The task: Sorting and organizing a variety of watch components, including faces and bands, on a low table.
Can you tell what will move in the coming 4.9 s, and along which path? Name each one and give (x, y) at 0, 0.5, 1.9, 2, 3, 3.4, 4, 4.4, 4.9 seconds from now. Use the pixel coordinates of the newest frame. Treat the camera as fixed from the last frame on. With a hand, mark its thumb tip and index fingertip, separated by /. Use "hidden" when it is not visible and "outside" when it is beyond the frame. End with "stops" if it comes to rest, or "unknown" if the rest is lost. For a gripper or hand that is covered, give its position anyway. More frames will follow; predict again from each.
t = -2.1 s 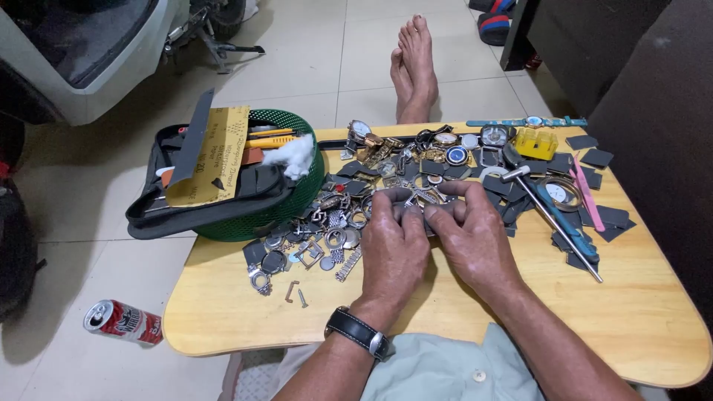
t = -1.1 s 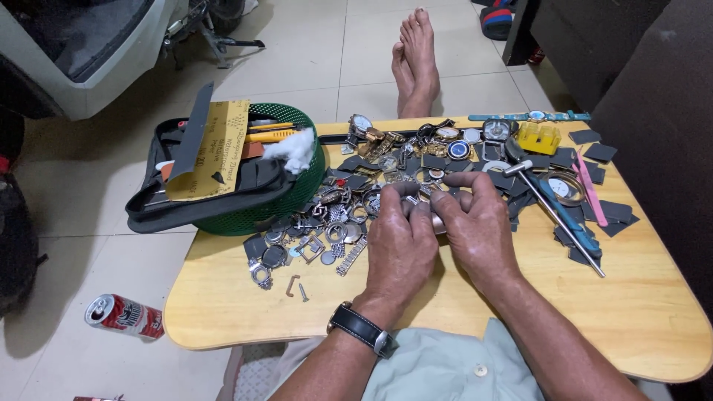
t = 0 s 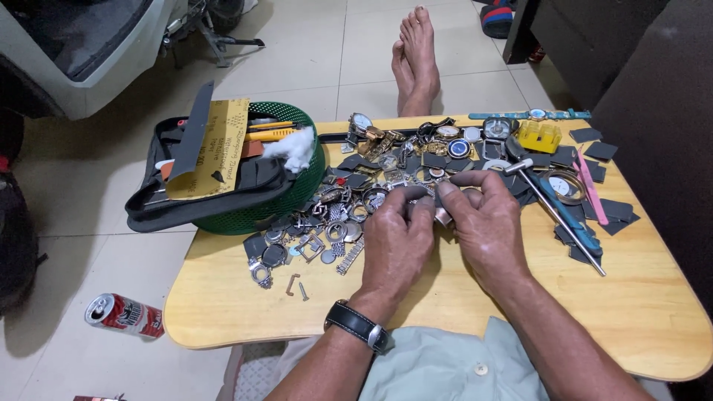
left hand: (423, 205)/(424, 191) (427, 207)/(437, 190) (427, 199)/(426, 199) (423, 196)/(422, 198) (428, 209)/(432, 211) (426, 208)/(432, 213) (425, 206)/(432, 213) (421, 202)/(429, 210) (418, 202)/(426, 207)
right hand: (446, 191)/(455, 177) (444, 192)/(452, 186) (460, 175)/(470, 178) (460, 172)/(468, 177) (442, 204)/(443, 183) (440, 202)/(448, 182) (443, 203)/(443, 182) (442, 198)/(445, 181) (440, 206)/(449, 178)

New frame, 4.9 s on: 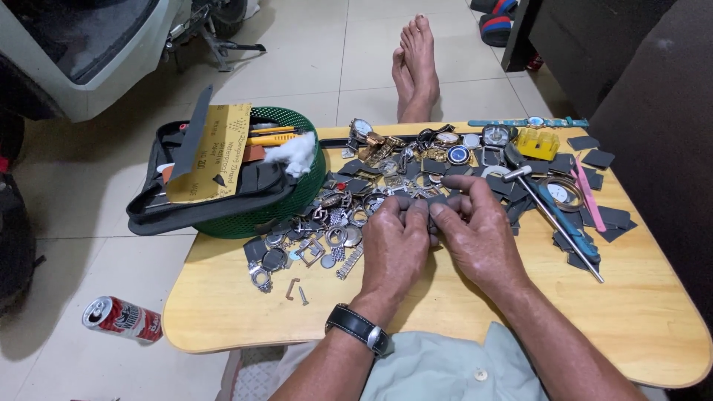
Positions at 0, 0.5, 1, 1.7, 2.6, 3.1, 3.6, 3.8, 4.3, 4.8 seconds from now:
right hand: (439, 210)/(448, 182) (443, 203)/(454, 180) (446, 201)/(457, 181) (444, 206)/(452, 180) (436, 201)/(434, 188) (434, 208)/(438, 184) (437, 204)/(443, 185) (435, 205)/(443, 184) (433, 208)/(444, 184) (445, 196)/(455, 178)

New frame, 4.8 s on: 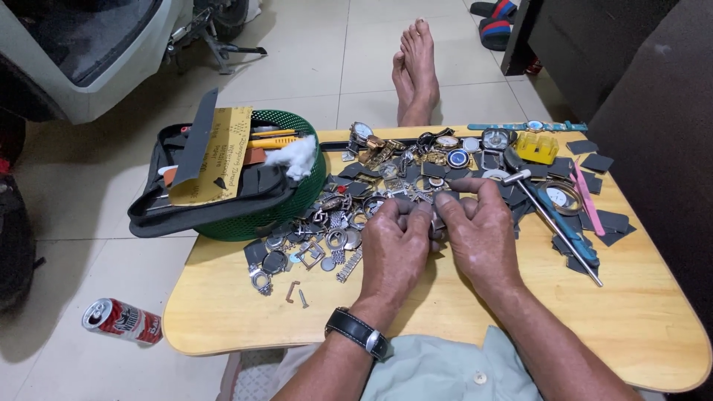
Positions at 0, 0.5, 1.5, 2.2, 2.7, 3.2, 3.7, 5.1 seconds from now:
right hand: (444, 201)/(454, 183) (441, 210)/(451, 184) (437, 213)/(449, 187) (438, 204)/(440, 197) (434, 209)/(441, 191) stops

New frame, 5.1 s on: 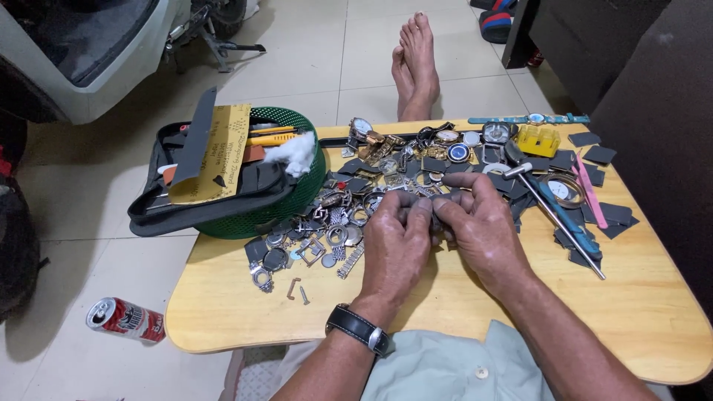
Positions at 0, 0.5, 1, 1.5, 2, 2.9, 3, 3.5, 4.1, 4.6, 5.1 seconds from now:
small metal watch case: (435, 218) (435, 220) (434, 216) (431, 214) (435, 215) (441, 213) (444, 213) (441, 210) (436, 206) (422, 208) (441, 209)
left hand: (423, 201)/(426, 206) (419, 202)/(424, 206) (420, 201)/(427, 209) (415, 200)/(424, 204) (422, 198)/(427, 204) (425, 203)/(432, 206) (430, 203)/(436, 206) (424, 203)/(428, 206) (429, 198)/(428, 201) (413, 203)/(426, 207) (430, 211)/(440, 214)
right hand: (440, 207)/(447, 183) (438, 203)/(448, 179) (441, 201)/(451, 179) (439, 206)/(446, 181) (440, 202)/(450, 177) (443, 189)/(448, 179) (448, 184)/(451, 177) (447, 185)/(453, 178) (446, 193)/(448, 184) (443, 198)/(443, 189) (451, 189)/(448, 181)

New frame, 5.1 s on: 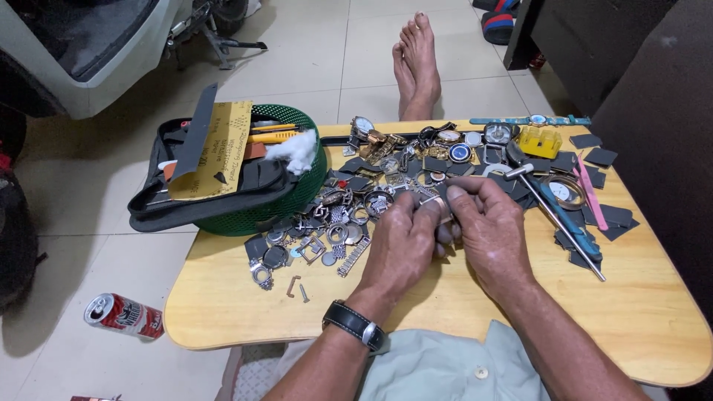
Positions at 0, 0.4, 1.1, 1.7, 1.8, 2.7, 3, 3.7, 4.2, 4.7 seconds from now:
small metal watch case: (441, 209) (430, 201) (430, 204) (435, 213) (432, 214) (447, 213) (429, 213) (441, 216) (437, 215) (407, 198)
small dark sandpaper piece: (444, 193) (438, 197) (441, 201) (443, 194) (440, 196) (445, 198) (436, 202) (440, 199) (442, 201) (513, 201)
left hand: (430, 211)/(440, 214) (424, 198)/(436, 207) (423, 203)/(429, 205) (420, 201)/(431, 208) (417, 199)/(428, 202) (435, 209)/(444, 216) (417, 199)/(429, 204) (424, 204)/(433, 208) (420, 201)/(431, 205) (399, 194)/(404, 191)
right hand: (451, 189)/(448, 181) (441, 194)/(435, 188) (451, 196)/(438, 183) (442, 201)/(451, 176) (436, 203)/(441, 183) (447, 190)/(450, 183) (441, 195)/(443, 190) (439, 194)/(444, 189) (445, 186)/(448, 184) (527, 187)/(525, 176)

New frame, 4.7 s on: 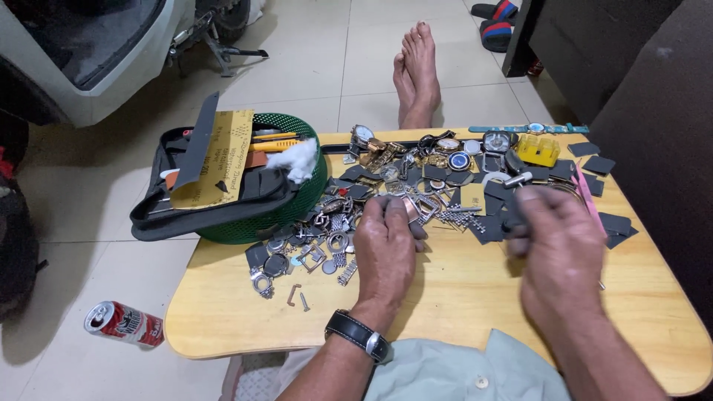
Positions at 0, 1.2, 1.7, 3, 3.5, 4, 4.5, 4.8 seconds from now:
small metal watch case: (409, 208) (430, 223) (438, 228) (427, 226) (432, 224) stops
small dark sandpaper piece: (514, 212) (434, 211) (438, 212) (431, 210) (437, 208) (438, 206) (440, 209) (446, 209)
left hand: (400, 204)/(406, 201) (410, 210)/(423, 214) (419, 215)/(431, 221) (412, 210)/(421, 212) (414, 211)/(425, 212) stops
right hand: (527, 199)/(525, 187) (442, 201)/(440, 198) (443, 202)/(441, 200) (435, 207)/(441, 192) (441, 203)/(443, 190) (445, 202)/(452, 189) (442, 207)/(451, 192) (442, 209)/(449, 191)

